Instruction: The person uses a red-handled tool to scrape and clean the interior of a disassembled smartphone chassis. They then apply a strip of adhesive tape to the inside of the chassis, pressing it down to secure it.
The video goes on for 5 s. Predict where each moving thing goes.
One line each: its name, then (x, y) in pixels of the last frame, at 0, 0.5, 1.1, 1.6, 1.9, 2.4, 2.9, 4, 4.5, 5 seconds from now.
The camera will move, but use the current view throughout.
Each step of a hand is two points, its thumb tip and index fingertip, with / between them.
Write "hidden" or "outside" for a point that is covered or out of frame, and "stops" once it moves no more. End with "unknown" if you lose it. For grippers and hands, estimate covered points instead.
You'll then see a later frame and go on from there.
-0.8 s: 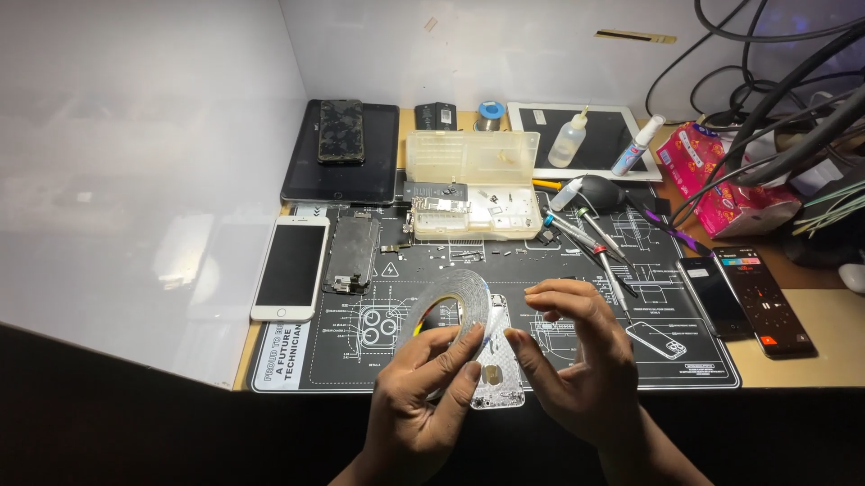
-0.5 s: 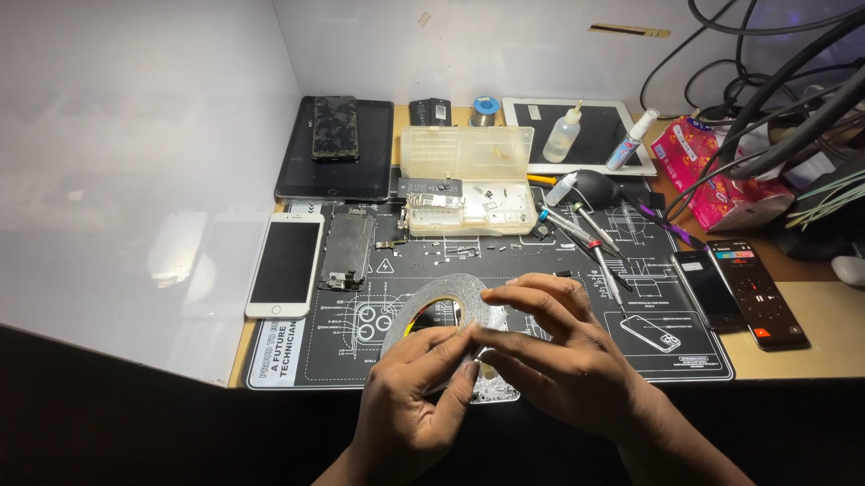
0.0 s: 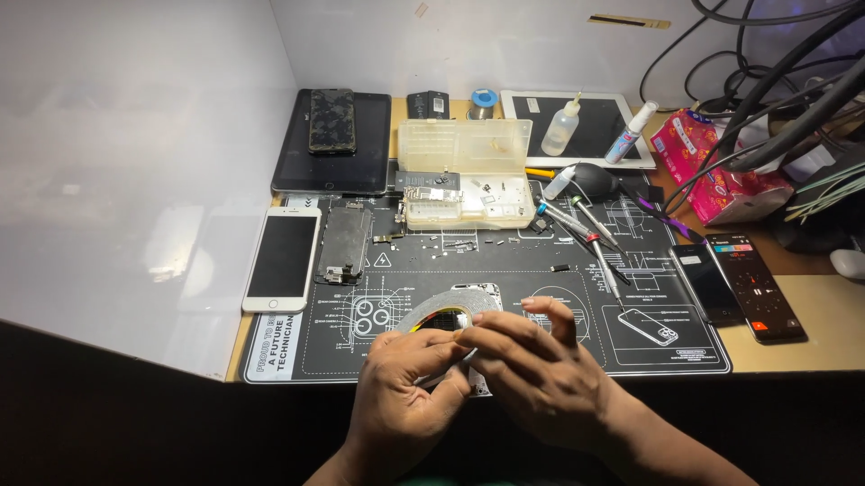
grey roll of adhesive tape: (449, 331) (462, 327) (318, 152) (321, 158) stops
thin strip of adhesive tape: hidden hidden (539, 285) (523, 284) (509, 288) (500, 308) (491, 309) stops
left hand: (467, 368)/(470, 381) (469, 351)/(478, 324) (342, 174)/(345, 152) (454, 222)/(462, 199) (516, 314)/(503, 258) (498, 338)/(487, 282) (490, 336)/(480, 279) (455, 327)/(464, 318) (473, 336)/(475, 332) (490, 345)/(496, 335)
right hand: (495, 368)/(467, 359) (548, 440)/(551, 432) (560, 302)/(540, 282) (552, 312)/(523, 274) (539, 311)/(511, 278) (539, 295)/(533, 278) (507, 284)/(507, 277) (496, 295)/(498, 304) stops

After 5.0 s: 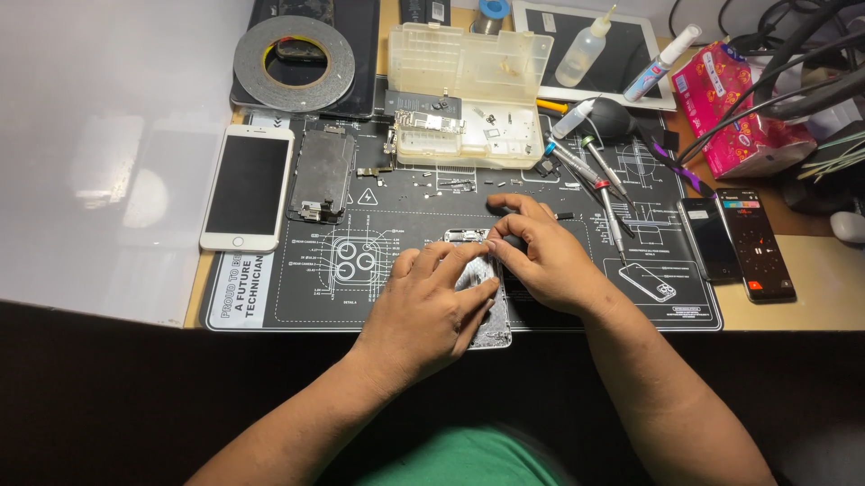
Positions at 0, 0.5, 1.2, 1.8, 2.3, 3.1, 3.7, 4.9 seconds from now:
left hand: (490, 298)/(496, 286) (493, 296)/(494, 285) (489, 299)/(493, 286) (490, 300)/(486, 289) (484, 296)/(478, 268) (449, 269)/(442, 208) (455, 265)/(457, 239) (467, 266)/(466, 230)
right hand: (492, 243)/(495, 248) (495, 249)/(492, 252) (511, 258)/(495, 253) (509, 274)/(493, 270) (512, 301)/(493, 295) (542, 260)/(523, 240) (527, 262)/(518, 245) (565, 248)/(547, 241)

